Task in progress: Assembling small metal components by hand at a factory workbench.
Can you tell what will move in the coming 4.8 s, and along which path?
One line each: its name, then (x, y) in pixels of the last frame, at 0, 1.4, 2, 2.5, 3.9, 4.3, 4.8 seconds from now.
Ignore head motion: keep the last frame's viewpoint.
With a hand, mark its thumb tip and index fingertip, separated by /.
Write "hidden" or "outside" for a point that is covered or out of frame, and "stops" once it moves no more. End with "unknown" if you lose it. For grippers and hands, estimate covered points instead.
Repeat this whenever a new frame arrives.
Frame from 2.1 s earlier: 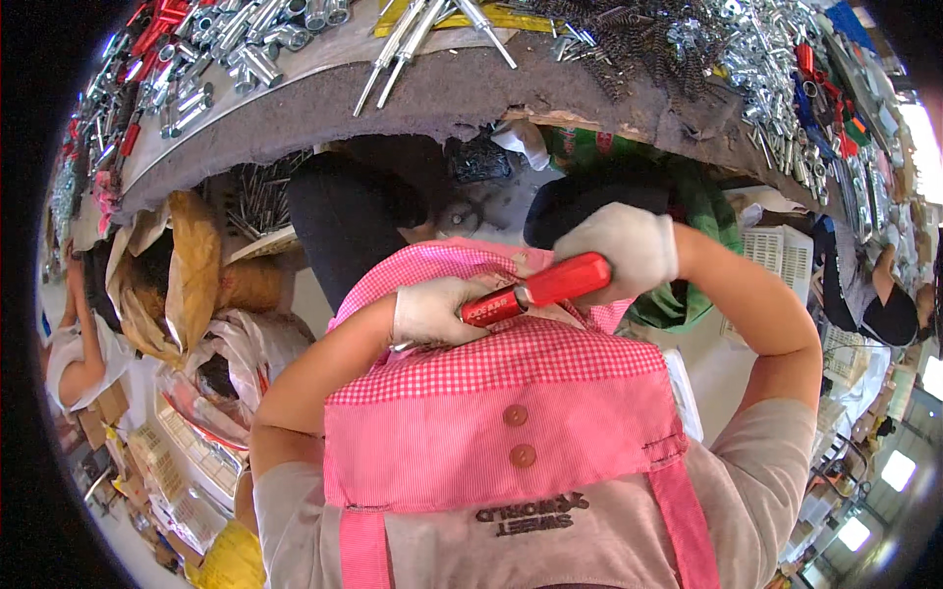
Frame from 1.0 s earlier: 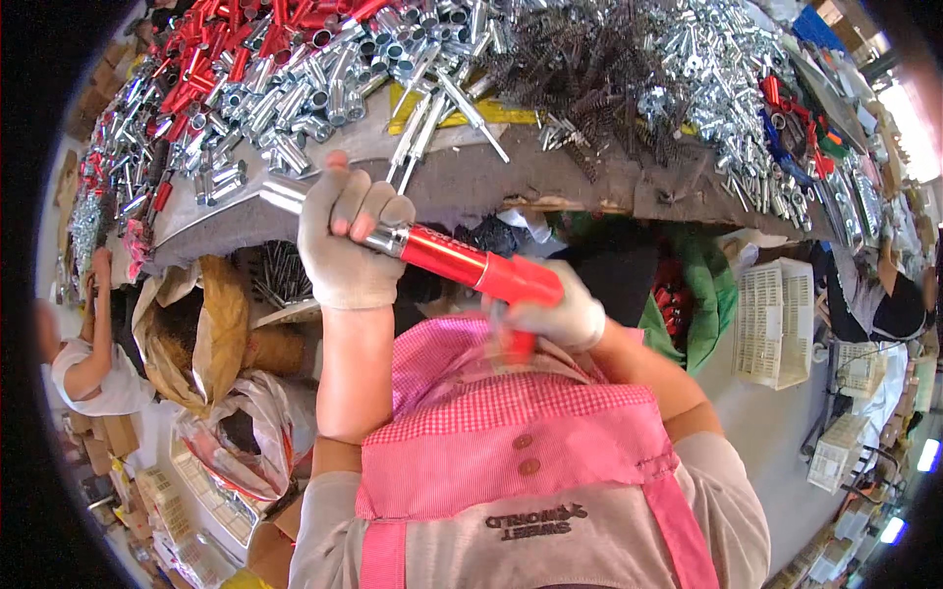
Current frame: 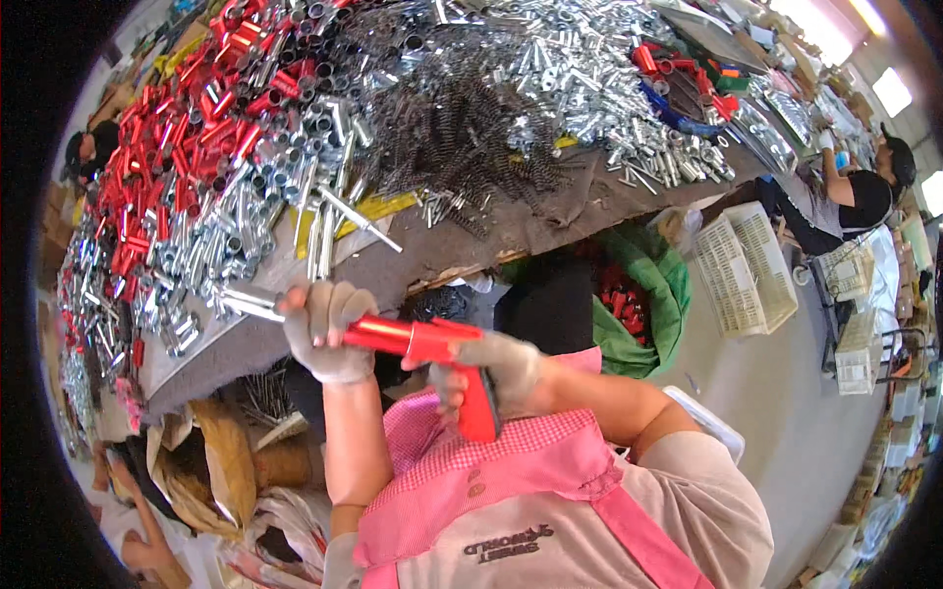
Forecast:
red-handled nail gun with steel barrel: (368, 333) (446, 326) (434, 329) (416, 373) (410, 383) (394, 381) (380, 375)
small steel nozzle: hidden hidden (579, 140) (461, 326) (489, 316) (469, 317) hidden
left hand: (280, 304)/(295, 296) (448, 332)/(451, 306) (433, 333)/(446, 320) (447, 369)/(455, 345) (461, 359)/(451, 328) (445, 356)/(434, 336) (377, 357)/(373, 320)
right hand: (447, 360)/(420, 349) (533, 216)/(534, 211) (592, 146)/(593, 118) (492, 332)/(456, 317) (498, 267)/(477, 289) (471, 281)/(452, 271) (443, 419)/(411, 320)

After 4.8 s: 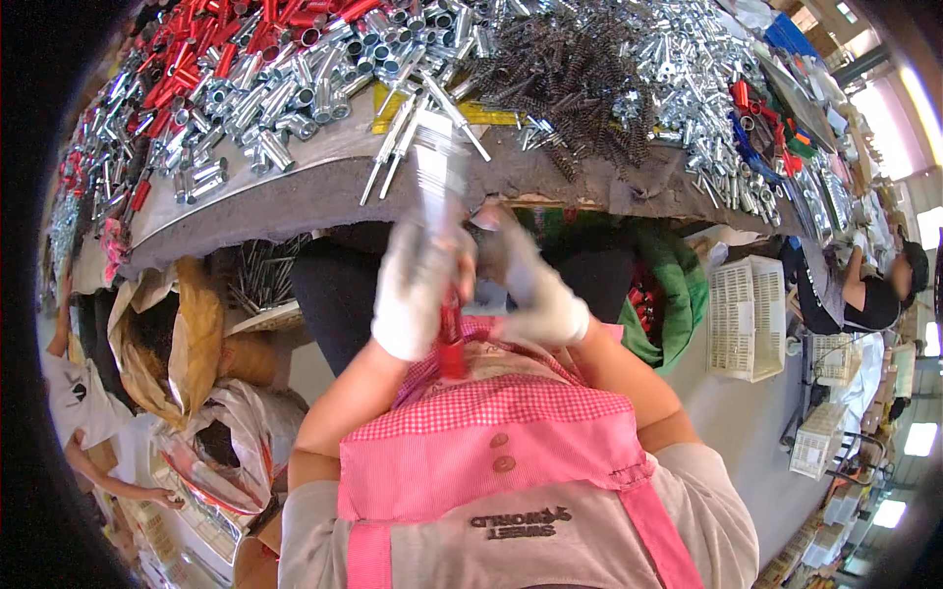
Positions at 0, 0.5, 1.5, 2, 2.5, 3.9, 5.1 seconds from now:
red-handled nail gun with steel barrel: (443, 265) (475, 291) (441, 281) (449, 286) (459, 292) (555, 470) (552, 473)
white plastic basket of nail guns: (655, 402) (655, 402) (655, 402) (655, 402) (655, 402) (655, 402) (678, 478)
left hand: (455, 243)/(454, 207) (398, 250)/(411, 254) (453, 282)/(447, 275) (458, 278)/(454, 287) (440, 260)/(443, 259) (420, 276)/(422, 269) (420, 198)/(432, 184)
right hand: (491, 334)/(485, 225) (521, 335)/(522, 296) (451, 295)/(462, 286) (465, 308)/(473, 300) (483, 319)/(486, 306) (511, 493)/(498, 503) (643, 529)/(634, 526)

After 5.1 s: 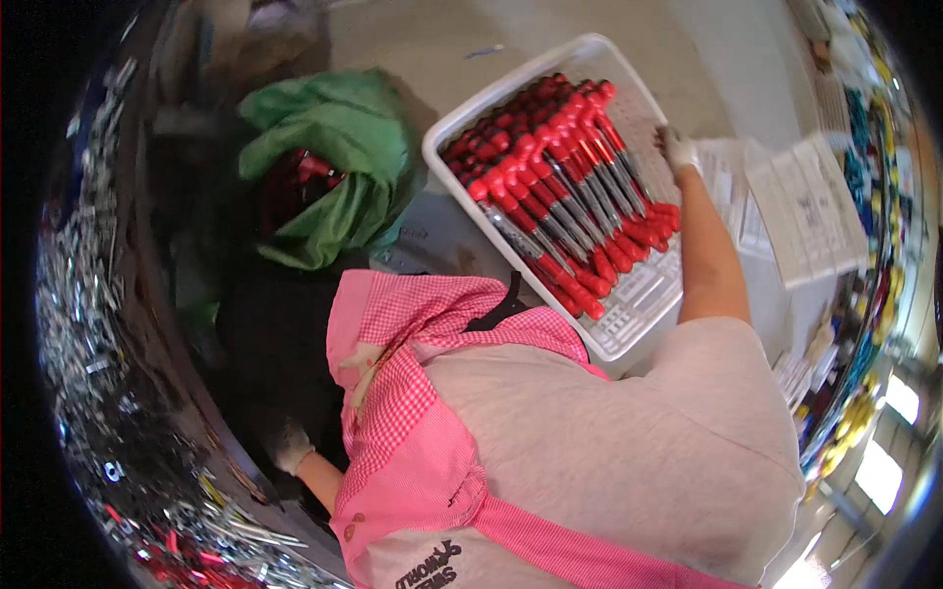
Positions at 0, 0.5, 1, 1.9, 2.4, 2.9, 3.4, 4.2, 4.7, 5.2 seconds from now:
white plastic basket of nail guns: (560, 199) (589, 209) (604, 198) hidden hidden hidden hidden (313, 572) stops
steel piston rod: (224, 500) (224, 500) (224, 500) (224, 500) (219, 514) (243, 533) (273, 557) (251, 531) (252, 519) (245, 529)
short steel sleeve: hidden hidden hidden hidden hidden (260, 554) (273, 541) (294, 529) (292, 517) (280, 523)
left hand: (281, 421)/(267, 410) (216, 447)/(203, 436) (227, 364)/(216, 353) (296, 487)/(293, 468) (208, 520)/(217, 524) (255, 556)/(249, 556) (270, 551)/(263, 547) (270, 536)/(257, 515) (270, 524)/(257, 505) (262, 530)/(252, 513)
right hand: (663, 126)/(656, 131) (676, 240)/(672, 234) (672, 229)/(670, 226) (235, 488)/(223, 484) (225, 484)/(211, 486) (236, 504)/(227, 506) (269, 541)/(264, 555) unknown

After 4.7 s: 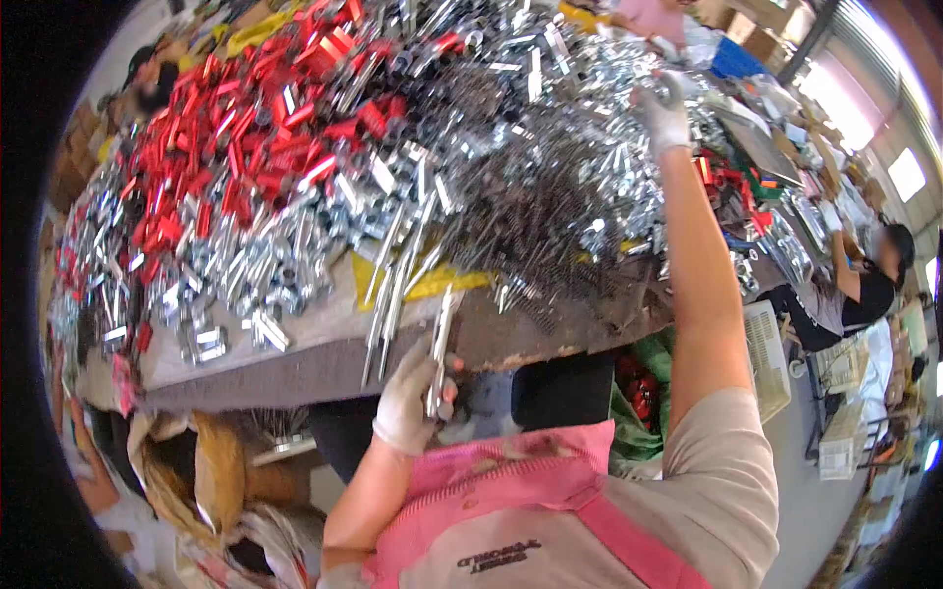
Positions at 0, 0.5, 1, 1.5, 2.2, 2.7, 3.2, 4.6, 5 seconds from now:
steel piston rod: (442, 336) (434, 320) (445, 311) (410, 291) (483, 372) hidden hidden hidden hidden
short steel sleeve: (436, 393) (426, 371) (419, 353) (413, 348) (448, 399) (450, 441) (430, 444) hidden hidden
long slotted steel tube: hidden hidden hidden hidden (507, 350) (485, 402) (445, 381) (401, 376) (405, 370)
left hand: (427, 356)/(437, 339) (417, 337)/(436, 331) (430, 336)/(430, 325) (415, 330)/(413, 316) (447, 390)/(456, 379) (464, 400)/(485, 389) (426, 395)/(447, 392) (399, 396)/(404, 382) (405, 390)/(411, 382)
right hand: (639, 89)/(652, 74) (552, 170)/(552, 165) (474, 227)/(465, 219) (561, 94)/(562, 87) (543, 319)/(531, 314) (493, 341)/(480, 361) (509, 311)/(503, 302) (383, 112)/(391, 86) (437, 227)/(433, 192)

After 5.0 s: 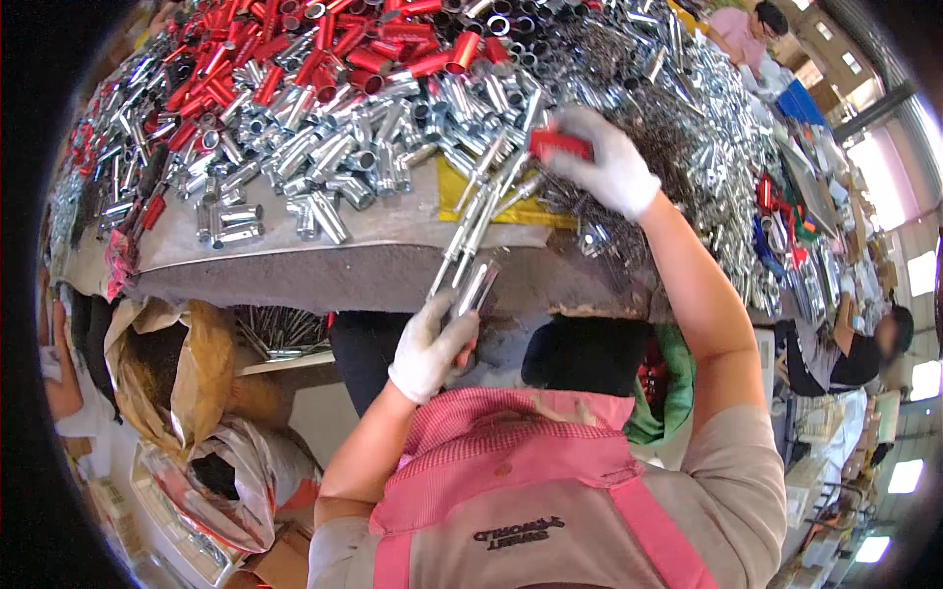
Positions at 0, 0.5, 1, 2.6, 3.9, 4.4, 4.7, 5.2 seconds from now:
long slotted steel tube: (473, 297) (530, 342) (503, 344) hidden hidden hidden hidden hidden
red metal sleeve: (560, 146) (583, 327) (526, 312) (525, 379) (497, 412) (516, 441) (520, 431) (508, 397)
dark coil spring: hidden hidden (628, 241) (543, 359) (543, 400) hidden hidden hidden
red pistol-grip handle: hidden hidden hidden hidden (613, 384) (584, 399) (581, 418) (583, 395)
left hand: (470, 319)/(475, 311) (532, 370)/(522, 335) (539, 346)/(534, 320) (536, 401)/(527, 379) (507, 438)/(498, 405) (511, 469)/(524, 440) (512, 454)/(506, 436) (480, 420)/(480, 391)
right hand: (552, 159)/(553, 125) (581, 339)/(568, 312) (605, 273)/(614, 259) (599, 334)/(601, 325) (614, 411)/(613, 375) (591, 425)/(574, 416) (585, 429)/(572, 412) (578, 405)/(569, 389)

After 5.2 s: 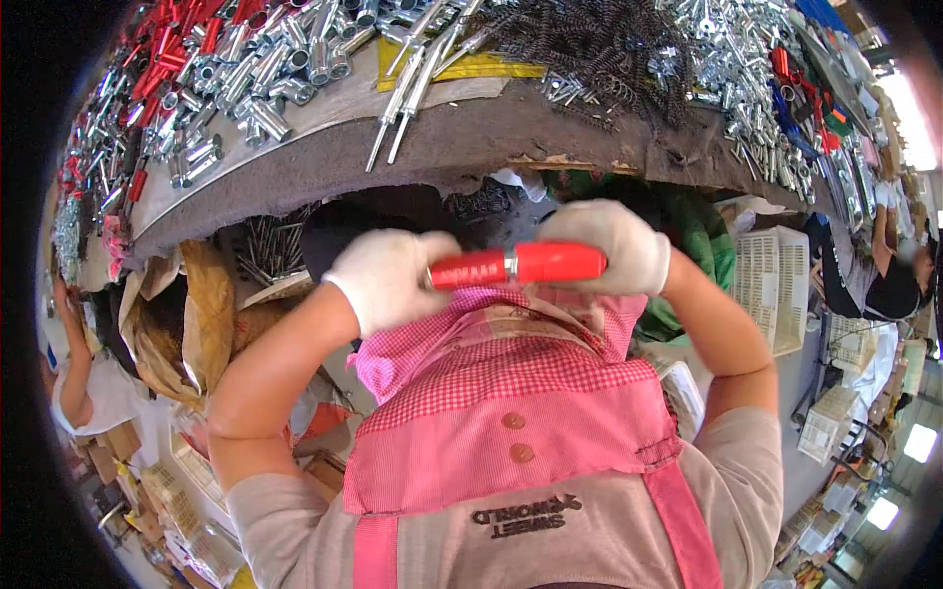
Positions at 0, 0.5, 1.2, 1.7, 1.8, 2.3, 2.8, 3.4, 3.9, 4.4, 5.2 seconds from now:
long slotted steel tube: hidden hidden hidden (320, 195) (328, 206) (364, 252) (392, 285) (317, 123) (373, 98) (409, 79) (542, 172)
red metal sleeve: (469, 269) (497, 338) (498, 337) (467, 208) (461, 230) (510, 342) (493, 289) (465, 201) (483, 170) (488, 159) (507, 236)
red pistol-grip handle: (560, 262) (565, 317) (569, 315) (554, 261) (564, 237) (571, 282) (563, 289) (540, 276) (555, 232) (552, 226) (489, 273)
small steel nozzle: hidden hidden hidden hidden hidden hidden hidden hidden hidden (739, 94) (717, 97)
left hand: (441, 301)/(442, 268) (489, 370)/(487, 359) (489, 369)/(483, 363) (421, 194)/(434, 171) (448, 250)/(446, 190) (503, 376)/(511, 363) (457, 294)/(463, 273) (312, 72)/(361, 29) (378, 71)/(405, 68) (415, 52)/(451, 55) (538, 183)/(549, 166)
right hand: (554, 275)/(543, 255) (573, 309)/(549, 297) (576, 310)/(555, 299) (562, 236)/(516, 261) (554, 264)/(537, 230) (584, 307)/(568, 301) (553, 326)/(544, 316) (534, 249)/(492, 236) (538, 254)/(502, 201) (517, 258)/(531, 179) (731, 115)/(732, 106)

